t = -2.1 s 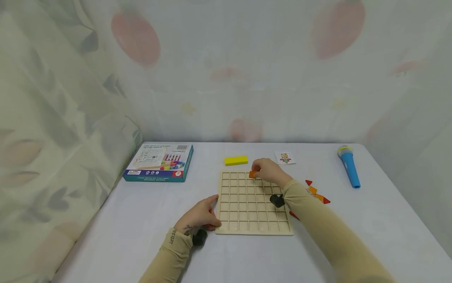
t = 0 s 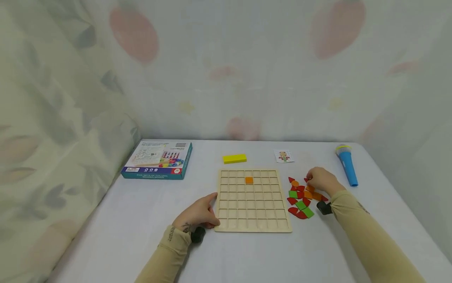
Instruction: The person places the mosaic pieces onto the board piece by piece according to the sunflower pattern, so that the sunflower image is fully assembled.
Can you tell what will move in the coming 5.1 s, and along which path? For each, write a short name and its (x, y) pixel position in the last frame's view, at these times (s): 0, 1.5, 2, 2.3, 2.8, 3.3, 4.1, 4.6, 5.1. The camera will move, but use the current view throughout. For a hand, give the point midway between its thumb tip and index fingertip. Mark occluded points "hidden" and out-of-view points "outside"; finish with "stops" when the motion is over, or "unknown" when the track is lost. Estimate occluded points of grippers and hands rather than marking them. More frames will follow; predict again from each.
red triangle tile: (307, 180) (301, 181) (282, 166) (253, 169) (241, 178) stops
right hand: (303, 183) (295, 184) (276, 171) (247, 171) (236, 181) (235, 182) (239, 166) (282, 168) (285, 181)

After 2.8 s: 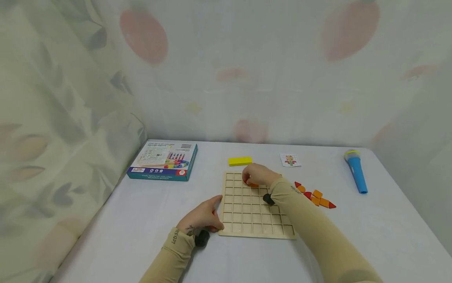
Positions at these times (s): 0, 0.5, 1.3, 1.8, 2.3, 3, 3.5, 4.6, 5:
red triangle tile: (297, 184) (297, 184) (297, 184) (297, 184) (296, 184) (290, 180) (266, 180) (261, 183) (261, 184)
right hand: (241, 184) (240, 185) (245, 169) (288, 172) (291, 186) (284, 182) (261, 179) (258, 181) (289, 171)

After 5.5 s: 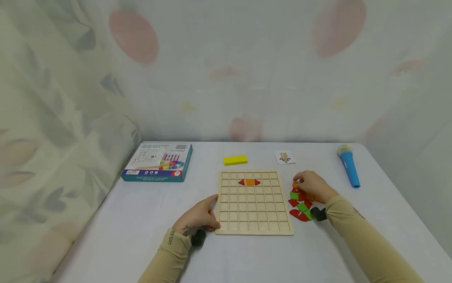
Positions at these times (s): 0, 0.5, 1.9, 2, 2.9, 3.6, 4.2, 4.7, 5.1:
orange round tile: (296, 186) (296, 185) (250, 189) stops
orange square tile: (312, 190) (312, 190) (312, 190) (312, 190) (312, 190) (311, 189) (276, 172) (244, 187) (242, 189)
right hand: (291, 185) (291, 186) (247, 189) (247, 189) (304, 181) (306, 192) (272, 171) (239, 185) (237, 188)

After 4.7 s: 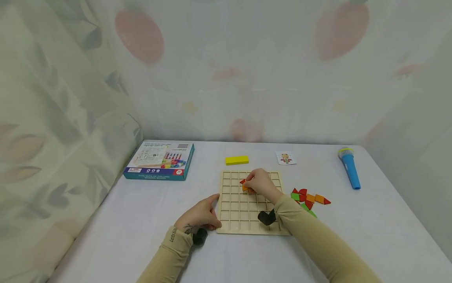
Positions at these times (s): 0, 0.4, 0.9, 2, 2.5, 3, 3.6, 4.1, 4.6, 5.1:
orange square tile: (319, 199) (319, 199) (319, 199) (320, 198) (319, 198) (288, 179) (262, 189) stops
right hand: (241, 185) (238, 188) (240, 188) (313, 199) (314, 201) (283, 176) (257, 185) (256, 188) (264, 176) (300, 188)

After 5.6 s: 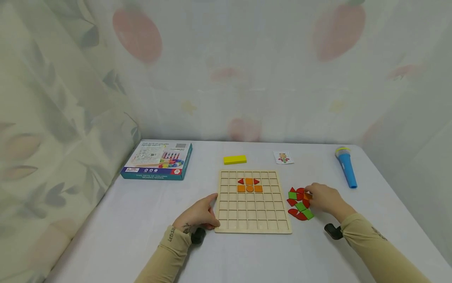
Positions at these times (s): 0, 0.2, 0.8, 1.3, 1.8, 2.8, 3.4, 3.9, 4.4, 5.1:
orange square tile: (308, 196) (307, 196) (309, 197) (276, 186) (252, 195) stops
red triangle tile: (324, 200) (324, 200) (324, 200) (324, 200) (324, 200) (324, 200) (324, 200) (323, 199) (310, 187) (243, 184)
right hand: (304, 199) (303, 199) (306, 198) (273, 186) (247, 194) (251, 188) (317, 191) (322, 203) (306, 190) (241, 187)

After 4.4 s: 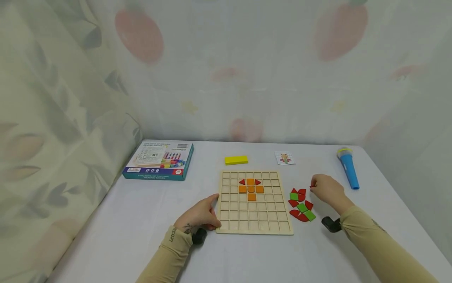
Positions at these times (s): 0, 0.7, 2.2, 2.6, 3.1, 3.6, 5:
red triangle tile: (311, 188) (244, 185) (243, 197) stops
red triangle tile: (294, 190) (294, 190) (294, 190) (294, 190) (294, 190) (292, 186) (271, 182)
right hand: (307, 191) (243, 187) (240, 187) (272, 175) (291, 191) (288, 186) (266, 184)

